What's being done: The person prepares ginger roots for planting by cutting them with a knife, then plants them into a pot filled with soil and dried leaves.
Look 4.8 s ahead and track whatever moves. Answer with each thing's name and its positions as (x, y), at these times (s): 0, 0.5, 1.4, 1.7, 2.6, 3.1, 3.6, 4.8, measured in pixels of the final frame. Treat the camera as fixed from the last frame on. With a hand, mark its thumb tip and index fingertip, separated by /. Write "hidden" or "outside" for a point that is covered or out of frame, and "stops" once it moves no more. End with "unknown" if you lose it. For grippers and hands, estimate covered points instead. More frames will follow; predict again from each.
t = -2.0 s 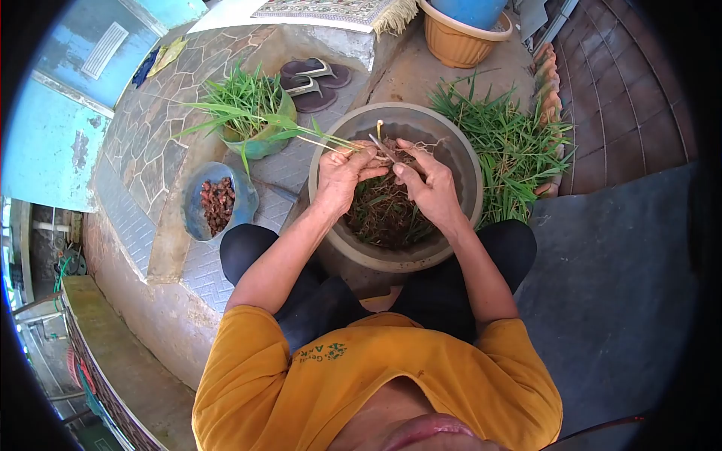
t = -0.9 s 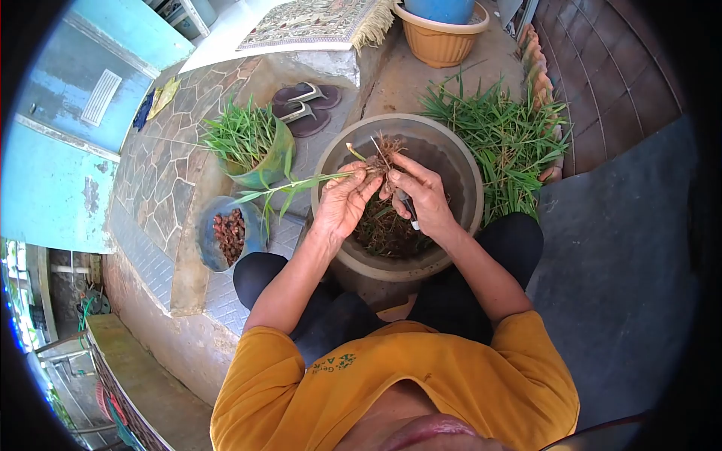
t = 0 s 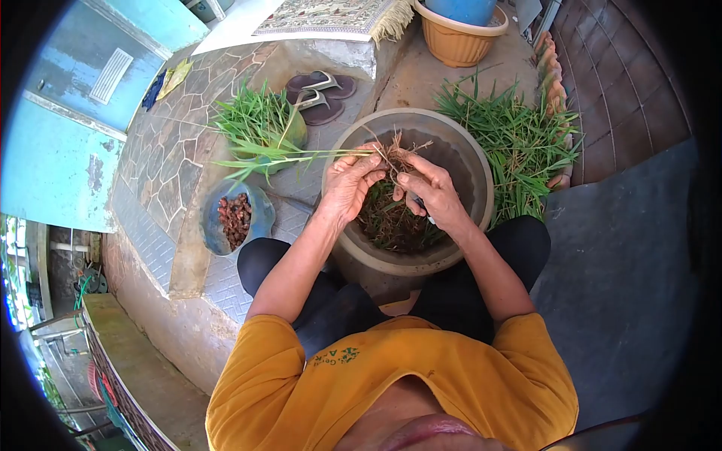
small knife with taped black handle: (400, 177) (397, 172) (406, 186) (407, 188) (407, 176) (404, 167) (414, 194) (397, 181)
ginger plant with long leafy stalk: (322, 153) (318, 171) (330, 173) (333, 175) (388, 139) (372, 132) (418, 132) (450, 171)
left hand: (374, 157)/(376, 144) (377, 161)/(378, 150) (376, 157)/(378, 147) (382, 164)/(387, 156) (388, 183)/(385, 185) (372, 169)/(374, 172) (377, 174)/(390, 173) (387, 180)/(389, 182)
right hand: (404, 174)/(393, 156) (398, 176)/(391, 156) (403, 172)/(396, 169) (406, 170)/(396, 161) (416, 180)/(422, 184) (408, 171)/(399, 179) (407, 173)/(399, 161) (399, 179)/(395, 179)

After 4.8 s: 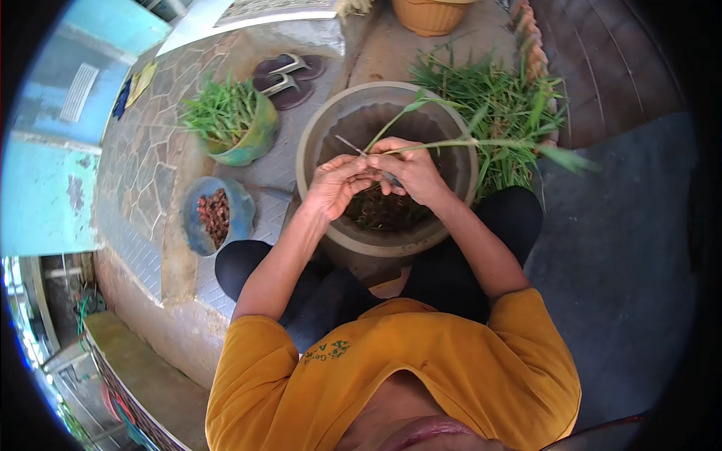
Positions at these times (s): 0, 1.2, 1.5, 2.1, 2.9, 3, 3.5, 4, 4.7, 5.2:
small knife with taped black handle: (372, 161) (467, 111) (461, 130) (497, 128) (499, 146) (500, 146) (499, 132) (504, 146) (502, 148) (508, 128)
ginger plant with long leafy stalk: (429, 145) (199, 124) hidden hidden hidden hidden hidden hidden hidden hidden
clump of dried roots and leaves: (386, 205) (386, 205) (386, 205) (387, 174) (388, 176) (388, 171) (365, 188) (385, 186) (372, 186) (378, 185)
left hand: (362, 160)/(363, 162) (206, 131)/(206, 132) (318, 122)/(317, 116) (405, 188)/(410, 175) (382, 221)/(385, 216) (413, 196)/(413, 187) (398, 200)/(407, 177) (382, 187)/(399, 164) (390, 234)/(388, 220) (422, 168)/(419, 168)
right hand: (374, 159)/(370, 159) (473, 91)/(454, 93) (466, 86)/(448, 93) (518, 103)/(499, 96) (525, 114)/(507, 108) (525, 113)/(508, 107) (525, 108)/(508, 102) (531, 118)/(514, 111) (528, 117)/(512, 111) (526, 104)/(509, 99)

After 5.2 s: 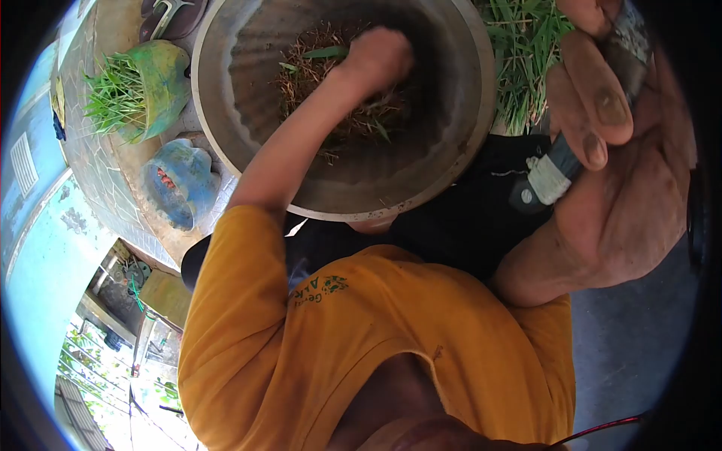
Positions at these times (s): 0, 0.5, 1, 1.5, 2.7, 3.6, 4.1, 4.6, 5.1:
small knife with taped black handle: (604, 96) (559, 41) (263, 133) (237, 185) (452, 176) (527, 139) (568, 107) (559, 137) (594, 136)
small ginger piece: hidden hidden (234, 172) (225, 212) hidden hidden hidden hidden hidden
clump of dried roots and leaves: (338, 88) (353, 88) (330, 148) (330, 148) (333, 137) (340, 92) (356, 92) (355, 93) (355, 100)
left hand: (400, 56)/(395, 54) (329, 34)/(325, 26) (220, 173)/(216, 158) (231, 207)/(198, 182) (359, 119)/(332, 73) (389, 153)/(378, 117) (336, 75)/(329, 68) (329, 78)/(330, 68) (363, 108)/(345, 111)

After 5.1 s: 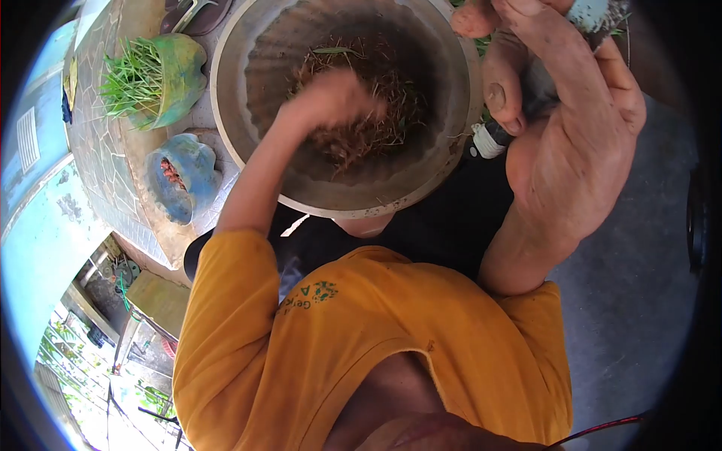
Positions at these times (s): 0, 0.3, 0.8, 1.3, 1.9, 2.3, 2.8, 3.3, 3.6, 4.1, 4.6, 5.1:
small knife with taped black handle: (544, 81) (528, 47) (497, 48) (334, 89) (362, 76) (332, 88) (299, 117) (242, 180) (224, 188) (245, 202) (225, 183) (231, 210)
short ginger sprout with green leaf: hidden hidden (343, 62) (301, 124) (298, 151) (291, 164) (290, 206) (266, 197) (262, 200) (239, 185) (232, 189) (247, 218)
clump of dried roots and leaves: (361, 104) (363, 98) (362, 109) (354, 124) stops
left hand: (367, 111)/(351, 114) (357, 60)/(345, 61) (353, 82)/(354, 69) (323, 131)/(323, 117) (257, 129)/(248, 106) (257, 164)/(256, 125) (253, 177)/(259, 152) (206, 176)/(210, 155) (215, 162)/(215, 142) (231, 181)/(209, 143) (229, 185)/(212, 162) (210, 206)/(206, 175)
right hand: (534, 16)/outside outside outside (313, 131)/(313, 106) (337, 121)/(303, 115) (300, 127)/(276, 97) (274, 151)/(282, 146) (239, 193)/(229, 144) (245, 192)/(211, 168) (249, 212)/(228, 159) (244, 191)/(231, 169) (242, 223)/(232, 198)

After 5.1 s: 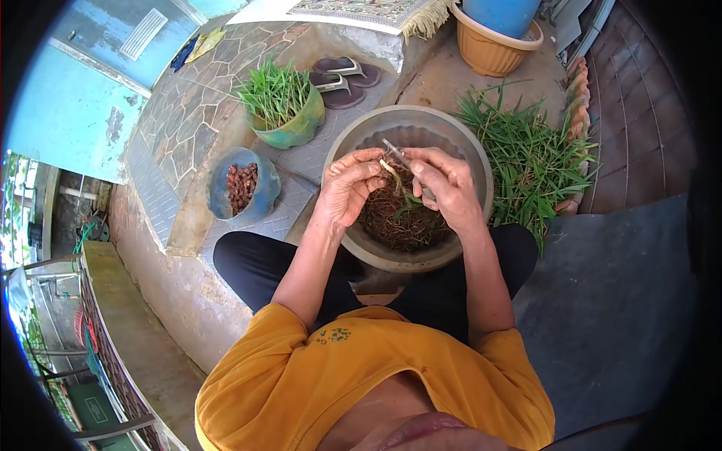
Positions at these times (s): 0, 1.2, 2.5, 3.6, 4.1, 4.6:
small knife with taped black handle: (406, 162) (405, 157) (412, 154) (476, 143) (382, 207) (405, 197)
short ginger sprout with green leaf: (395, 178) (406, 196) (380, 145) (298, 103) hidden hidden
clump of dried roots and leaves: (403, 214) (403, 214) (403, 214) (403, 214) (403, 214) (408, 195)
left hand: (374, 165)/(379, 154) (386, 174)/(391, 168) (369, 151)/(380, 146) (303, 100)/(301, 101) (442, 169)/(428, 165) (425, 245)/(432, 222)
right hand: (416, 164)/(404, 162) (409, 156)/(404, 162) (393, 150)/(392, 148) (457, 141)/(452, 142) (394, 213)/(398, 202) (414, 207)/(416, 194)

